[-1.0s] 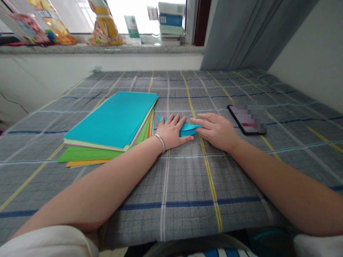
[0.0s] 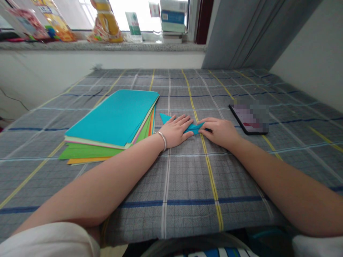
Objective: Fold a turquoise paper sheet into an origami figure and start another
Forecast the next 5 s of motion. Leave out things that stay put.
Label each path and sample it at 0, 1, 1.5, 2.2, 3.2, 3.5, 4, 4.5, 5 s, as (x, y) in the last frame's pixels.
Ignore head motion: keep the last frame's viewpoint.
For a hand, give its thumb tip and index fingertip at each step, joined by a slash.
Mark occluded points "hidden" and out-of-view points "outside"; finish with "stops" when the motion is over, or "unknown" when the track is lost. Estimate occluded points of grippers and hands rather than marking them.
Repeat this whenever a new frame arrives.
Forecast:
folded turquoise origami paper: (189, 128) (190, 129) (191, 130) (190, 128) (194, 130) (192, 129) (184, 130) (190, 125) (197, 106)
left hand: (193, 134)/(193, 121) (193, 135)/(195, 122) (192, 134)/(198, 124) (192, 135)/(200, 133) (193, 134)/(191, 139) (193, 129)/(194, 122) (181, 122)/(180, 116) (179, 123)/(176, 119) (172, 110)/(173, 110)
right hand: (200, 131)/(199, 131) (201, 128)/(202, 117) (200, 127)/(201, 126) (202, 130)/(199, 122) (202, 125)/(203, 128) (198, 130)/(202, 128) (197, 132)/(203, 132) (207, 118)/(211, 118) (222, 112)/(224, 111)

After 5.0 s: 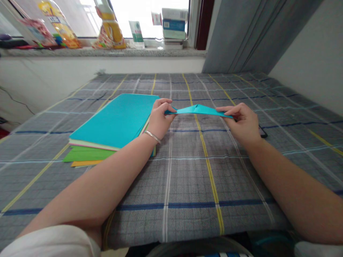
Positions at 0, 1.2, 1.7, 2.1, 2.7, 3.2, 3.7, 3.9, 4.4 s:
folded turquoise origami paper: (197, 110) (196, 125) (195, 125) (196, 126) (198, 124) (198, 123) (197, 122) (197, 124) (198, 127)
left hand: (173, 114)/(174, 113) (190, 135)/(201, 133) (185, 129)/(192, 128) (188, 132)/(192, 128) (194, 143)/(199, 130) (192, 147)/(198, 131) (197, 143)/(198, 130) (197, 145)/(198, 127) (196, 145)/(198, 127)
right hand: (222, 116)/(223, 115) (212, 132)/(206, 127) (211, 136)/(202, 132) (212, 134)/(201, 136) (200, 142)/(200, 145) (196, 139)/(196, 141) (196, 138)/(197, 139) (198, 137)/(199, 135) (198, 141)/(199, 131)

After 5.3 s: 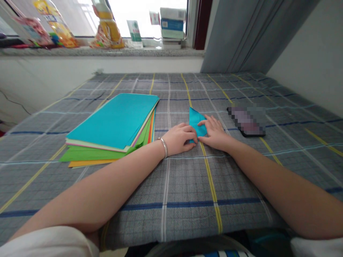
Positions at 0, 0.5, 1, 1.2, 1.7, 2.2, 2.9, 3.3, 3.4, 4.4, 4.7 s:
folded turquoise origami paper: (197, 125) (197, 126) (196, 126) (196, 125) (203, 116) (208, 116) (206, 117) (202, 119) (202, 119) (195, 125) (195, 123)
left hand: (195, 144)/(196, 145) (193, 147)/(190, 149) (190, 129)/(189, 124) (192, 132)/(190, 123) (193, 128)/(202, 114) (198, 132)/(206, 117) (197, 132)/(200, 113) (189, 125)/(193, 102) (187, 124)/(190, 99) (179, 123)/(187, 114) (182, 121)/(184, 118)
right hand: (199, 138)/(199, 127) (201, 136)/(201, 119) (198, 131)/(198, 124) (201, 129)/(200, 120) (199, 126)/(211, 101) (198, 124)/(212, 97) (199, 126)/(214, 98) (205, 127)/(205, 104) (206, 127)/(204, 105) (206, 124)/(204, 124) (207, 120)/(206, 124)

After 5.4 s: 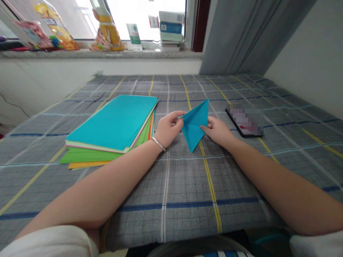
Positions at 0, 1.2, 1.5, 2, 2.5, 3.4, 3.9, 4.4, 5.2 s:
folded turquoise origami paper: (195, 125) (191, 129) (191, 128) (191, 127) (193, 124) (193, 128) stops
left hand: (182, 120)/(187, 115) (189, 122)/(196, 118) (187, 120)/(194, 117) (185, 118)/(192, 117) (179, 121)/(187, 117) (180, 126)/(187, 116) (183, 132)/(191, 118) (186, 140)/(194, 126) (195, 142)/(192, 127)
right hand: (200, 127)/(200, 125) (192, 130)/(187, 127) (192, 128)/(190, 129) (198, 131)/(192, 128) (204, 134)/(211, 140) (210, 127)/(202, 124) (203, 128)/(200, 125) (200, 135)/(198, 137) (197, 137)/(197, 134)

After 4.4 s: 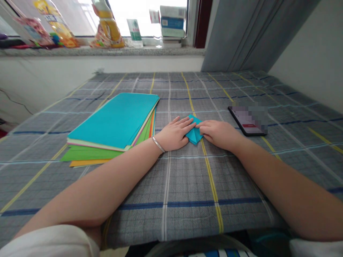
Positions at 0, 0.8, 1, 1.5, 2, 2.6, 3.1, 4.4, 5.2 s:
left hand: (188, 138)/(196, 125) (196, 141)/(194, 126) (195, 136)/(193, 127) (196, 130)/(193, 124) (194, 134)/(191, 121) (193, 130)/(192, 119) (187, 134)/(187, 121) (190, 135)/(188, 123) (188, 120)/(188, 115)
right hand: (202, 134)/(199, 136) (198, 135)/(199, 133) (197, 134)/(198, 129) (197, 132)/(198, 130) (198, 133)/(195, 127) (195, 127)/(190, 118) (197, 133)/(193, 122) (199, 132)/(200, 121) (195, 136)/(195, 125)

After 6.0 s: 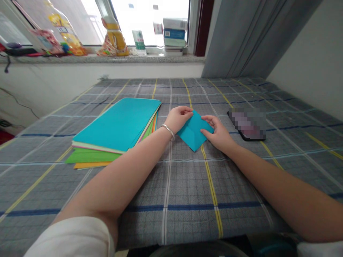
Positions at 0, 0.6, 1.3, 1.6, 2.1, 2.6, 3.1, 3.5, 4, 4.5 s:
folded turquoise origami paper: (193, 130) (190, 140) (194, 139) (196, 140) stops
left hand: (193, 114)/(193, 113) (188, 122)/(186, 124) (190, 135)/(190, 120) (190, 140)/(191, 127) (191, 154)/(193, 135) (193, 151)/(196, 140) (192, 147)/(195, 144) (190, 140)/(190, 142) (190, 139)/(188, 142) (195, 141)/(192, 137)
right hand: (201, 130)/(200, 118) (197, 135)/(197, 123) (206, 131)/(199, 127) (206, 133)/(202, 131) (204, 145)/(196, 137) (203, 150)/(198, 146) (203, 149)/(197, 148) (204, 143)/(201, 143) (214, 142)/(214, 144) (199, 139)/(199, 141)

